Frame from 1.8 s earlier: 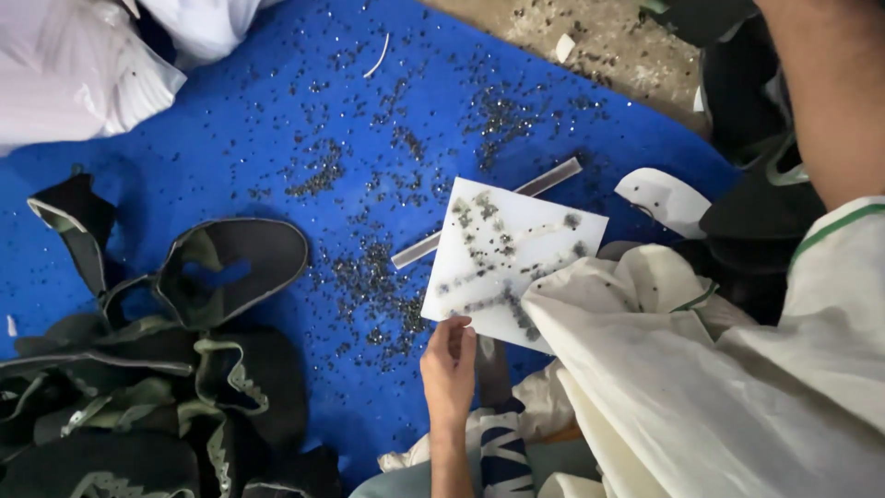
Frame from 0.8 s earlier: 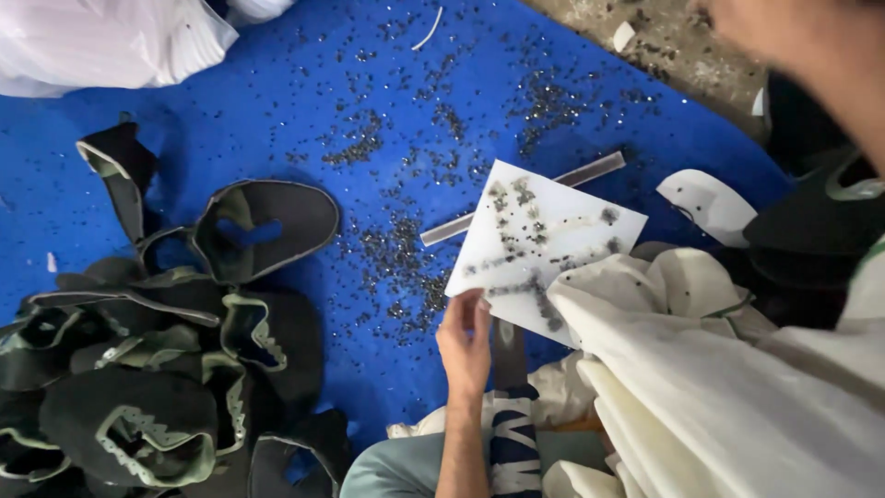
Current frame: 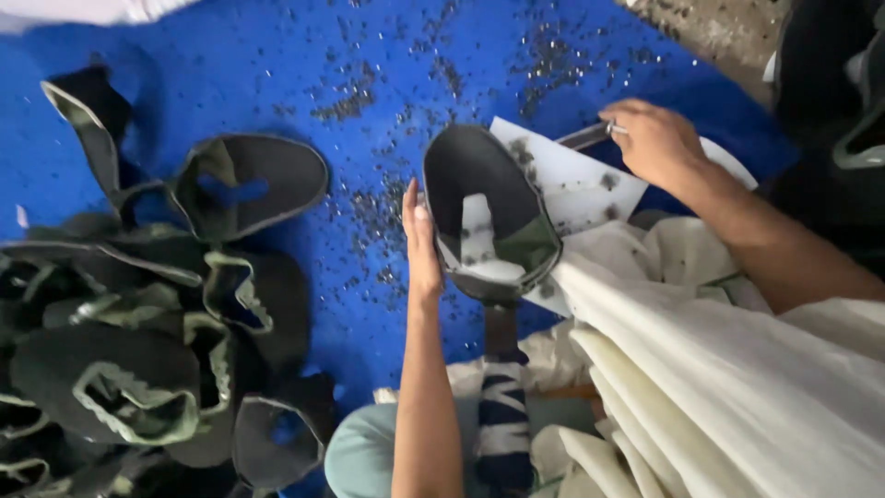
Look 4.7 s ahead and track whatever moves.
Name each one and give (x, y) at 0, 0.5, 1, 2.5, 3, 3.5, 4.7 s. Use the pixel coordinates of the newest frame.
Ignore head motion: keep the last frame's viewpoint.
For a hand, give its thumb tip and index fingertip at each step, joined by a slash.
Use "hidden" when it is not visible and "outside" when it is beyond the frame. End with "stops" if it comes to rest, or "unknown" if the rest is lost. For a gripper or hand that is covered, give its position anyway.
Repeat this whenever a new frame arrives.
flat metal bar with cloth-wrapped handle: (502, 387) (502, 387) (502, 387) (519, 376) (478, 382) (513, 321) (522, 272)
small metal hole punch: (613, 129) (632, 155) (607, 185) (538, 176) (532, 181) (565, 145) hidden
black shoe upper with green trim: (487, 212) (512, 206) (537, 216) (531, 195) (528, 180) (533, 183) (537, 174)
left hand: (423, 214)/(415, 191) (463, 212)/(468, 202) (487, 201)/(482, 200) (544, 394)/(502, 335) (531, 422)/(432, 334) (546, 336)/(520, 322) (545, 291)/(513, 275)
right hand: (615, 141)/(602, 125) (617, 181)/(611, 166) (609, 252)/(557, 163) (536, 192)/(524, 191) (537, 195)/(517, 187) (550, 160)/(545, 172) (535, 170)/(520, 157)

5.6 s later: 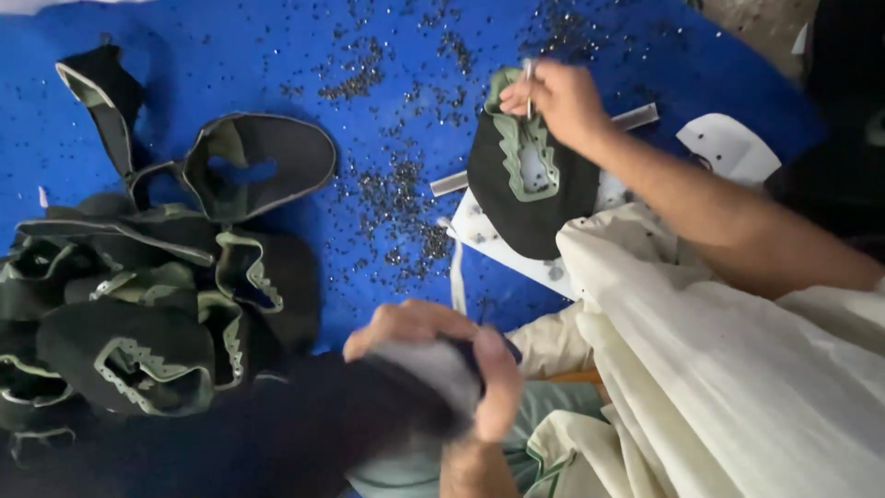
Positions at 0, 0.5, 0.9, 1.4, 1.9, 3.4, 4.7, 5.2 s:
flat metal bar with cloth-wrapped handle: (415, 387) (463, 307) (411, 447) (404, 426) (422, 353) (506, 290) (559, 382) (559, 382)
small metal hole punch: (528, 89) (540, 82) (507, 156) (509, 138) (505, 125) (521, 109) (721, 3) hidden
black shoe upper with green trim: hidden hidden hidden hidden hidden hidden outside (558, 210)
left hand: (496, 309)/(440, 312) (503, 292)/(471, 285) (479, 394)/(422, 401) (503, 344)/(470, 351) (497, 329)/(455, 326) (523, 292)/(496, 280) (456, 250)/(450, 231) (594, 277)/(521, 201)
right hand: (522, 73)/(515, 88) (534, 64)/(525, 73) (500, 162)/(495, 165) (500, 143)/(493, 148) (499, 121)/(493, 128) (514, 111)/(504, 105) outside (568, 206)/(562, 156)

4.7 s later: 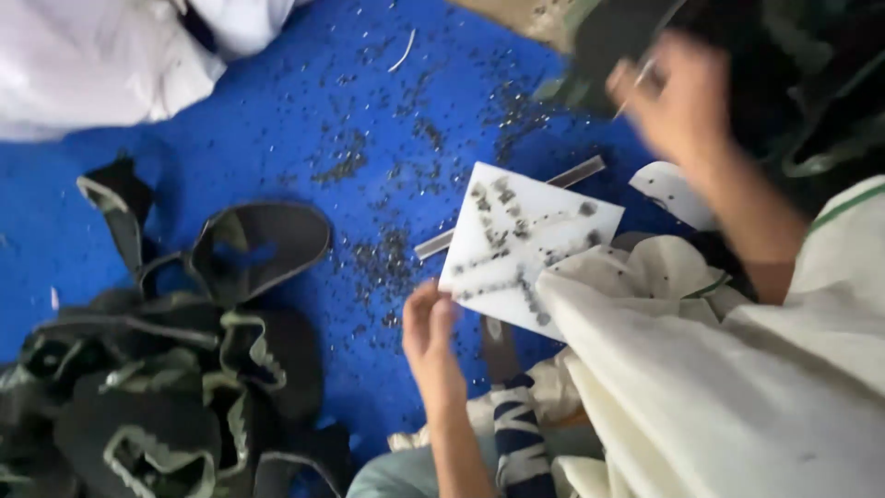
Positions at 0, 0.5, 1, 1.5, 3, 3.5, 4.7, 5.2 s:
flat metal bar with cloth-wrapped handle: (513, 408) (513, 408) (513, 408) (513, 408) (493, 398) (476, 354) (522, 415) (522, 415)
small metal hole punch: (636, 86) hidden hidden hidden (511, 204) (513, 241) (515, 210) (517, 211)
black shoe upper with green trim: (615, 48) (527, 260) (505, 257) (512, 231) (513, 220) (507, 229) (499, 223) (499, 223)
left hand: (442, 304)/(436, 288) (568, 318)/(493, 255) (467, 264)/(457, 254) (468, 283)/(494, 255) (538, 433)/(486, 380) (523, 343)/(495, 340) (583, 377)/(593, 357) (597, 314)/(565, 285)
right hand: (615, 73)/(644, 81) (537, 257)/(525, 215) (532, 240)/(530, 210) (574, 229)/(531, 214) (511, 214)/(510, 218) (513, 244)/(497, 235) (520, 220)/(503, 217) (520, 219)/(503, 217)

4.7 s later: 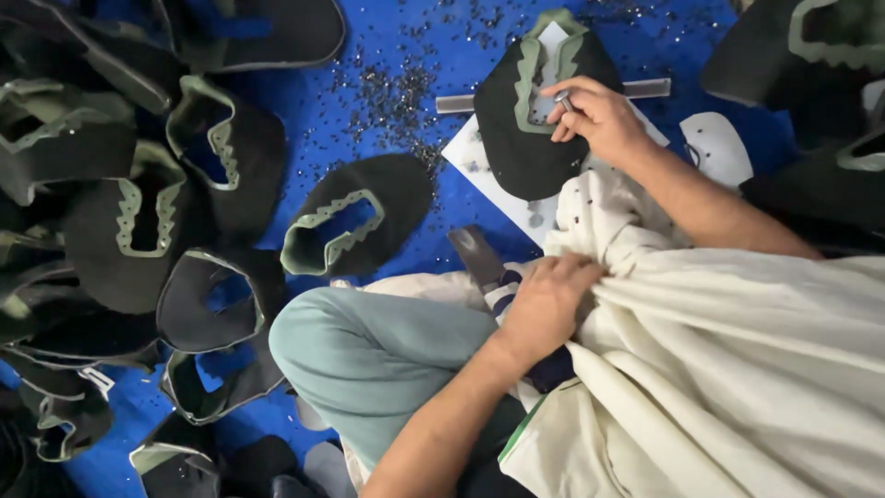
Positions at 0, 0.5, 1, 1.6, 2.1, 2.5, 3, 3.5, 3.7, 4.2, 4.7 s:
flat metal bar with cloth-wrapped handle: (506, 297) (506, 297) (506, 297) (506, 297) (508, 284) (475, 299) (523, 195) (429, 213) (464, 259) (423, 209) (490, 176)
small metal hole punch: (566, 102) (569, 102) (560, 101) (596, 85) (563, 80) (555, 81) (565, 71) (575, 62) (561, 73) (577, 40) (584, 17)
left hand: (577, 293)/(597, 277) (603, 242)/(574, 207) (524, 187)/(534, 143) (532, 219)/(528, 187) (522, 288)/(485, 243) (477, 307)/(478, 283) (531, 214)/(509, 206) (528, 228)/(476, 202) (543, 209)/(510, 188) (530, 172)/(475, 163) (530, 192)/(491, 183)
right hand: (566, 116)/(548, 106) (568, 114)/(550, 104) (562, 111)/(544, 101) (582, 90)/(568, 89) (552, 86)/(548, 85) (549, 92)/(546, 93) (557, 113)/(538, 99) (568, 62)/(560, 66) (562, 79)/(552, 82) (568, 37)/(562, 42) (587, 1)/(577, 15)

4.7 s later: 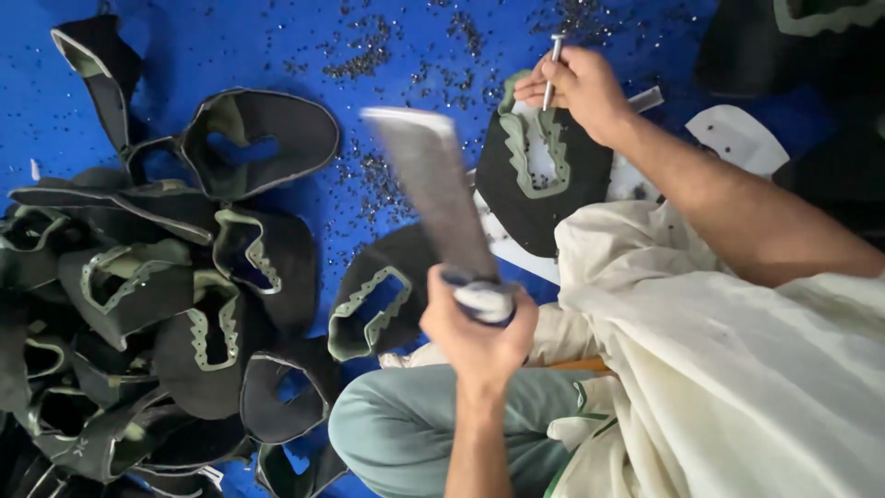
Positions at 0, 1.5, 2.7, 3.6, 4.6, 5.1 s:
flat metal bar with cloth-wrapped handle: (474, 284) (493, 356) (460, 349) (468, 350) (444, 350) (395, 342)
small metal hole punch: (552, 71) (656, 115) (515, 153) (523, 149) (515, 95) (518, 66)
black shoe upper with green trim: (542, 166) (542, 166) (547, 140) (549, 151) stops
white square punching board: (559, 205) (560, 189) stops
left hand: (519, 285)/(480, 283) (504, 206)/(470, 172) (496, 380)/(428, 311) (520, 294)/(485, 289) (513, 264)/(480, 262) (492, 308)/(440, 308)
right hand: (550, 56)/(544, 71) (647, 118)/(644, 89) (517, 160)/(502, 159) (518, 145)/(520, 154) (507, 93)/(505, 101) (508, 62)/(507, 74)

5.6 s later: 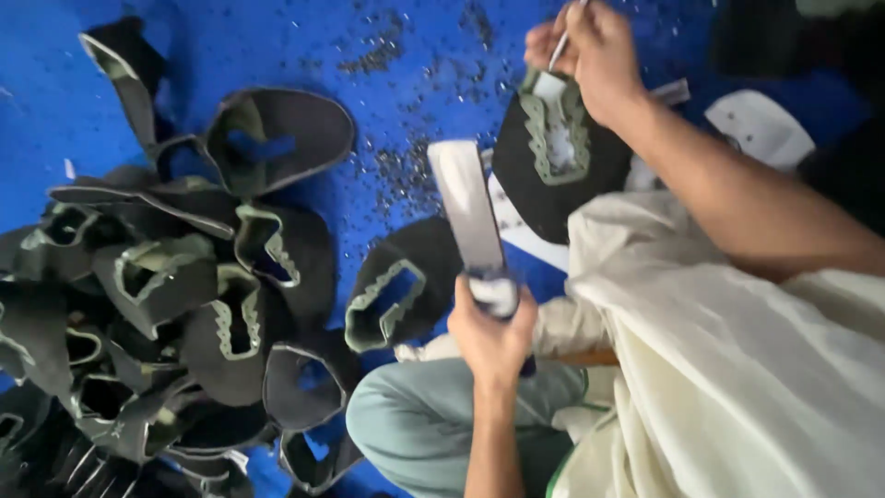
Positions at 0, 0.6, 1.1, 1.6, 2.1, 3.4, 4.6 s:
flat metal bar with cloth-wrapped handle: (488, 284) (507, 257) (518, 318) (529, 336) stops
small metal hole punch: (566, 37) (530, 125) (651, 45) (708, 69) (669, 71) hidden outside
black shoe upper with green trim: (559, 152) (562, 150) (555, 144) (555, 144) (104, 100) hidden hidden
black shoe upper with green trim: (799, 28) (799, 28) (799, 28) (799, 28) (799, 28) (799, 28) outside
white square punching board: (581, 191) (581, 191) (581, 191) (581, 191) (581, 191) (579, 153) (589, 161)
long narrow metal strip: (574, 127) (574, 127) (574, 127) (574, 127) (574, 127) (564, 105) (582, 105)
left hand: (526, 286)/(494, 283) (545, 256)/(503, 237) (540, 349)/(490, 332) (525, 269)/(487, 250) (346, 177)/(329, 166) (509, 176)/(484, 157) (477, 60)/outside
right hand: (576, 9)/(560, 31) (527, 126)/(514, 118) (643, 50)/(634, 54) (694, 72)/(664, 74) (649, 78)/(633, 77) (706, 98)/(731, 34) outside

